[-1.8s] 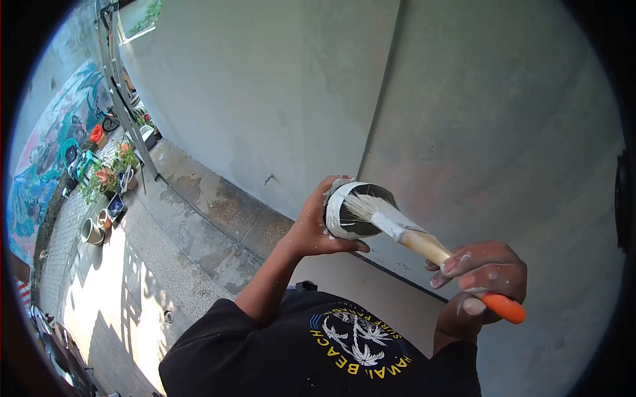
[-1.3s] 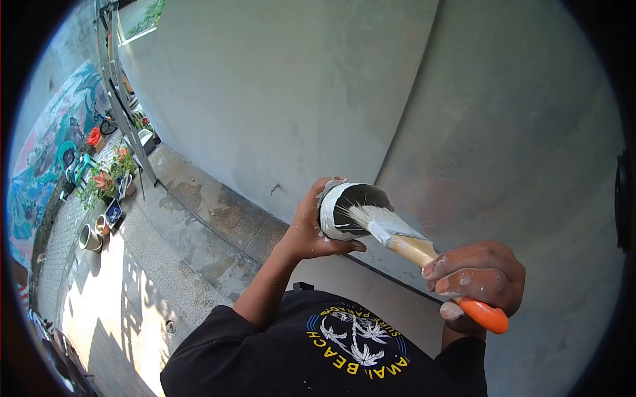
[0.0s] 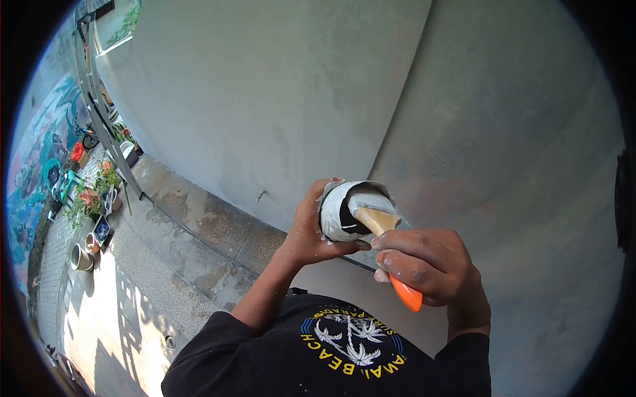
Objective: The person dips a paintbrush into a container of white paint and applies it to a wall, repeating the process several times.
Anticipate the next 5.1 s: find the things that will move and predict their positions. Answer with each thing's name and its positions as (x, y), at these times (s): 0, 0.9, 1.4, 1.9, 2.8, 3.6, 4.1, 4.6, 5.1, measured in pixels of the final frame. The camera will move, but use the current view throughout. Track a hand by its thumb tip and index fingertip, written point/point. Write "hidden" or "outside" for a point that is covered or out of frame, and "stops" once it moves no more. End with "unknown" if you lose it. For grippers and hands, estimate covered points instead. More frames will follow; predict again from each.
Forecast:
paint-covered plastic cup: (350, 210) (339, 184) (344, 178) (346, 177) (369, 145) (357, 143) (368, 150) (352, 149) (355, 154)
wooden paintbrush with orange tip: (378, 222) (412, 203) (557, 176) hidden hidden hidden hidden hidden (514, 12)
left hand: (364, 247)/(341, 182) (359, 222)/(332, 161) (360, 211)/(334, 159) (357, 211)/(335, 155) (384, 169)/(360, 130) (372, 167)/(350, 129) (384, 180)/(359, 134) (370, 173)/(343, 136) (371, 180)/(347, 140)
right hand: (372, 280)/(383, 262) (415, 263)/(427, 268) (588, 183)/(590, 181) unknown

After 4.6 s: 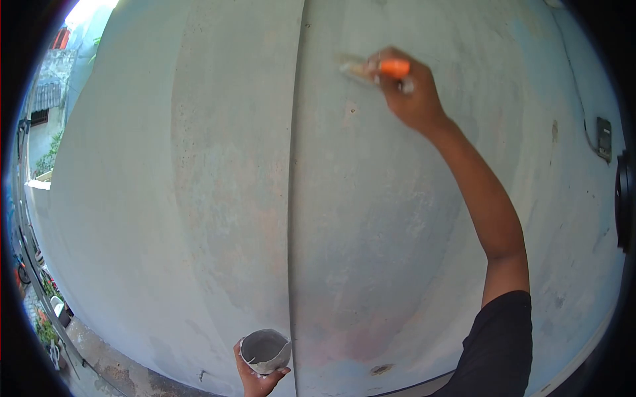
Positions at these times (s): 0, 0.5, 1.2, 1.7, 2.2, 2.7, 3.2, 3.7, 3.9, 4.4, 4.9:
paint-covered plastic cup: (265, 350) (269, 355) (274, 347) (272, 347) (281, 340) (308, 337) (296, 340) (288, 352) (286, 356) (283, 355) (279, 345)
wooden paintbrush with orange tip: (365, 69) (375, 163) outside (374, 154) (397, 148) (416, 143) (411, 130) (404, 116) (402, 140) (340, 90) outside
left hand: (289, 367)/(253, 339) (292, 374)/(257, 342) (297, 363)/(261, 336) (294, 367)/(261, 334) (303, 358)/(269, 326) (326, 357)/(298, 322) (318, 360)/(283, 325) (309, 374)/(275, 335) (306, 379)/(274, 340) (306, 377)/(270, 338) (302, 363)/(266, 334)
right hand: (369, 76)/(368, 68) (393, 170)/(387, 162) outside (378, 154)/(382, 150) outside (426, 144)/(426, 139) outside (418, 113)/(418, 113) (420, 147)/(415, 142) (347, 82)/(347, 80) outside

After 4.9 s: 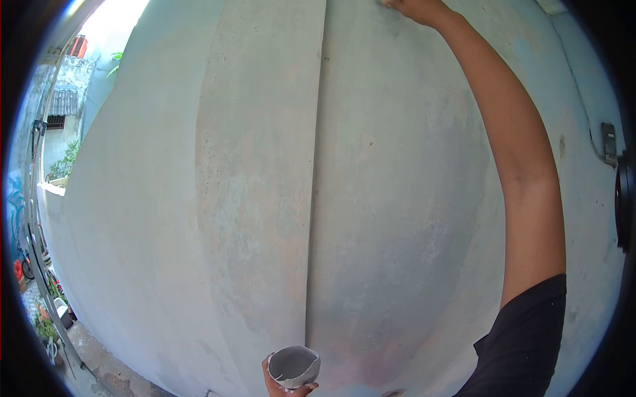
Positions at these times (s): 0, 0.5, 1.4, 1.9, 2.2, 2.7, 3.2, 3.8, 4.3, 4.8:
paint-covered plastic cup: (294, 367) (318, 357) (323, 362) (327, 364) (320, 366) (313, 378) (315, 379) outside outside outside
wooden paintbrush with orange tip: (387, 2) (418, 110) (429, 80) (411, 17) (412, 53) (432, 156) (460, 54) (452, 184) (483, 78) (451, 373)
left hand: (317, 385)/(282, 356) (338, 378)/(305, 342) (344, 381)/(308, 346) (349, 382)/(313, 349) (340, 384)/(307, 351) outside/(298, 360) outside/(304, 364) outside/(301, 392) outside outside
right hand: outside/(392, 1) (435, 110)/(434, 109) (443, 81)/(444, 78) (420, 15)/(417, 12) (422, 59)/(423, 61) (444, 155)/(442, 154) (467, 59)/(466, 56) (463, 187)/(457, 185) (480, 82)/(480, 76) (461, 373)/(458, 370)

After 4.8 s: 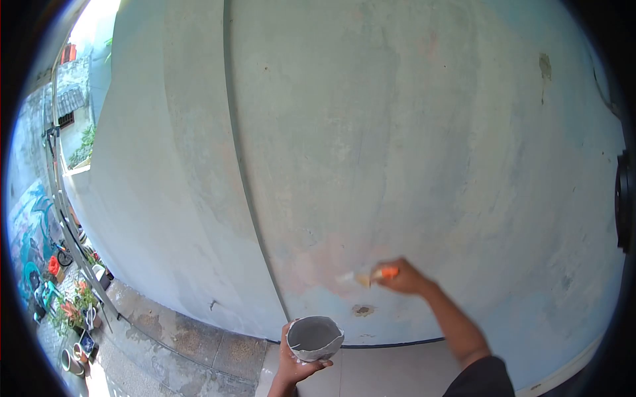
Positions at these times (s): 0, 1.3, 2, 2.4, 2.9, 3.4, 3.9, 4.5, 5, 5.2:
paint-covered plastic cup: (315, 338) (393, 355) (401, 373) (396, 377) (393, 374) (387, 370) (382, 367) (379, 359) (377, 354) (376, 354)
wooden paintbrush with orange tip: (365, 279) (486, 316) (446, 363) (434, 369) (430, 362) (418, 358) (410, 358) (410, 352) (413, 347) (418, 347)
left hand: (332, 364)/(300, 323) (408, 381)/(373, 338) (411, 396)/(385, 354) outside/(377, 357) (407, 395)/(379, 352) (406, 391)/(377, 347) (403, 388)/(367, 343) (397, 384)/(363, 339) (394, 375)/(362, 337) (393, 375)/(361, 338)
right hand: (376, 283)/(373, 278) (509, 327)/(506, 310) (464, 368)/(466, 353) (451, 374)/(448, 364) (443, 368)/(439, 360) (427, 362)/(423, 355) (425, 360)/(422, 353) (431, 360)/(426, 352) (431, 361)/(433, 354) (438, 358)/(441, 352)

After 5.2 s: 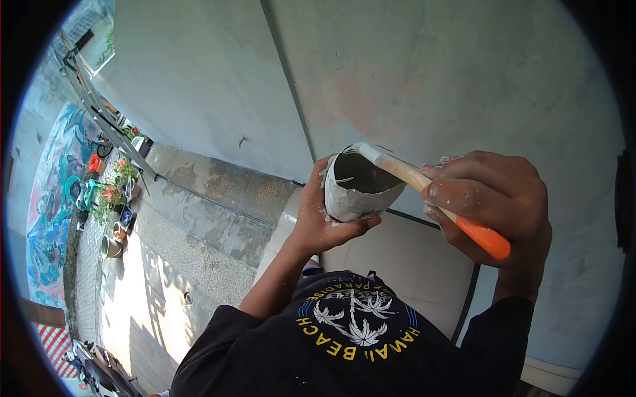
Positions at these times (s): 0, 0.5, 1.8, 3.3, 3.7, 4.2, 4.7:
paint-covered plastic cup: (362, 185) (348, 184) (295, 132) (314, 70) (313, 66) (308, 73) (301, 63)
wooden paintbrush with orange tip: (402, 171) (462, 154) (487, 3) hidden hidden hidden hidden
left hand: (374, 223)/(350, 158) (364, 223)/(337, 160) (301, 148)/(287, 122) (319, 81)/(312, 63) (315, 76)/(313, 61) (312, 84)/(303, 67) (303, 73)/(302, 60)
right hand: (430, 211)/(435, 196) (501, 168)/(502, 154) (509, 27)/(511, 15) unknown

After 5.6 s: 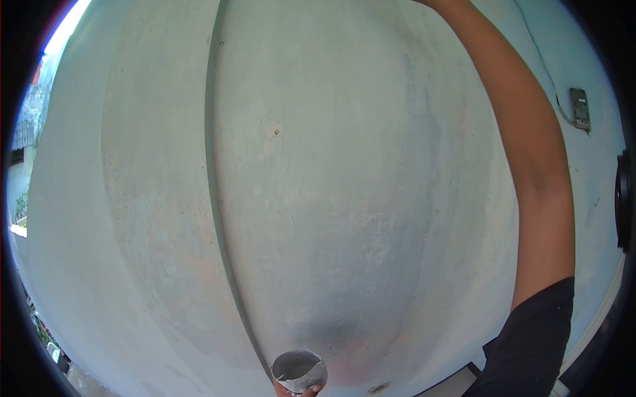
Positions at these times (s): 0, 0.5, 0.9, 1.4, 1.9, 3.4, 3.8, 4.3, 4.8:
paint-covered plastic cup: (299, 371) (298, 370) (297, 376) (291, 369) (311, 357) (328, 377) (309, 387) outside (271, 394)
wooden paintbrush with orange tip: (363, 61) (355, 48) (366, 107) hidden hidden outside outside (362, 0) outside
left hand: (317, 385)/(289, 363) (313, 383)/(291, 362) (309, 391)/(290, 366) (308, 384)/(277, 363) (322, 371)/(295, 352) (346, 395)/(309, 364) outside/(295, 376) outside/(263, 389) outside/(265, 384)
right hand: outside (376, 55)/(372, 45) (374, 88)/(372, 76) outside outside outside outside outside outside

